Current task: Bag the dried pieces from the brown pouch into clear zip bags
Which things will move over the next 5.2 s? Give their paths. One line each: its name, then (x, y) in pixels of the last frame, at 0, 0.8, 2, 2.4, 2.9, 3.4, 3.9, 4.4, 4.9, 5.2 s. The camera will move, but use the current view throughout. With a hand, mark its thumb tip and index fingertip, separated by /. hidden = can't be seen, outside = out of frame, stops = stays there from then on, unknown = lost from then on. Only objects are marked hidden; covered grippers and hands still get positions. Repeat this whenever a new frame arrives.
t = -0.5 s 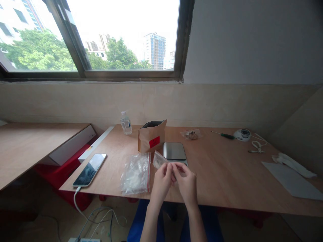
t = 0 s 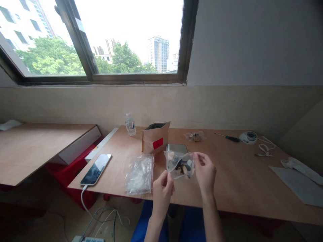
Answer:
clear zip bag: (180, 165) (153, 151) (152, 159) (153, 159) (153, 162) (154, 162) (156, 159) stops
small dried piece: hidden hidden (150, 145) (151, 127) hidden hidden hidden hidden hidden hidden
dark dried slices: hidden hidden (153, 156) (153, 157) (151, 157) (155, 159) (163, 145) (161, 124) (159, 123) (161, 120)
left hand: (171, 172)/(171, 185) (155, 154)/(149, 148) (150, 155)/(152, 154) (149, 154)/(153, 155) (150, 155)/(153, 155) (147, 155)/(152, 154) (148, 155)/(151, 154) (147, 155)/(150, 156) stops
right hand: (193, 153)/(192, 155) (162, 149)/(157, 146) (152, 147)/(150, 144) (153, 126)/(151, 123) (155, 155)/(149, 155) (150, 164)/(148, 161) (160, 148)/(157, 148) (159, 125)/(156, 125) (161, 124)/(154, 122) (160, 124)/(160, 121)

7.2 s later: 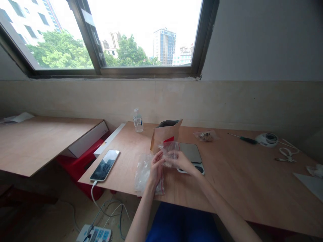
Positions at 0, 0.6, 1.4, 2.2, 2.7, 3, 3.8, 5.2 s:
clear zip bag: (170, 155) (172, 156) (173, 159) (173, 158) (179, 162) (190, 162) (176, 174) (149, 175)
clear zip bag with dried pieces: (206, 136) (206, 136) (206, 136) (206, 136) (206, 136) (206, 136) (206, 136) (218, 146)
pinch of dried pieces: (168, 158) (183, 151) (173, 120) hidden hidden hidden hidden hidden
left hand: (164, 160)/(163, 151) (162, 158)/(160, 153) (163, 160)/(162, 154) (162, 159)/(161, 154) (166, 162)/(167, 158) (171, 153)/(176, 153) (172, 159)/(171, 165) (170, 163)/(168, 154)
right hand: (165, 159)/(164, 157) (178, 154)/(178, 152) (172, 122)/(172, 120) (176, 127)/(173, 123) (184, 153)/(181, 153) (200, 154)/(193, 153) (179, 159)/(175, 161) (227, 137)/(227, 137)

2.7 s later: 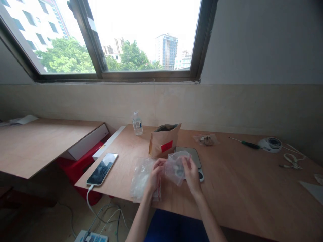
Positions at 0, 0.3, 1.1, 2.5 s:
clear zip bag: (177, 167) (188, 167) (173, 180) (146, 180)
clear zip bag with dried pieces: (206, 141) (206, 141) (206, 141) (217, 151)
left hand: (164, 166)/(166, 162) (169, 158)/(174, 158) (170, 164)/(169, 170) (168, 168)/(167, 158)
right hand: (183, 158)/(180, 158) (199, 159)/(192, 158) (178, 164)/(174, 166) (227, 141)/(227, 142)

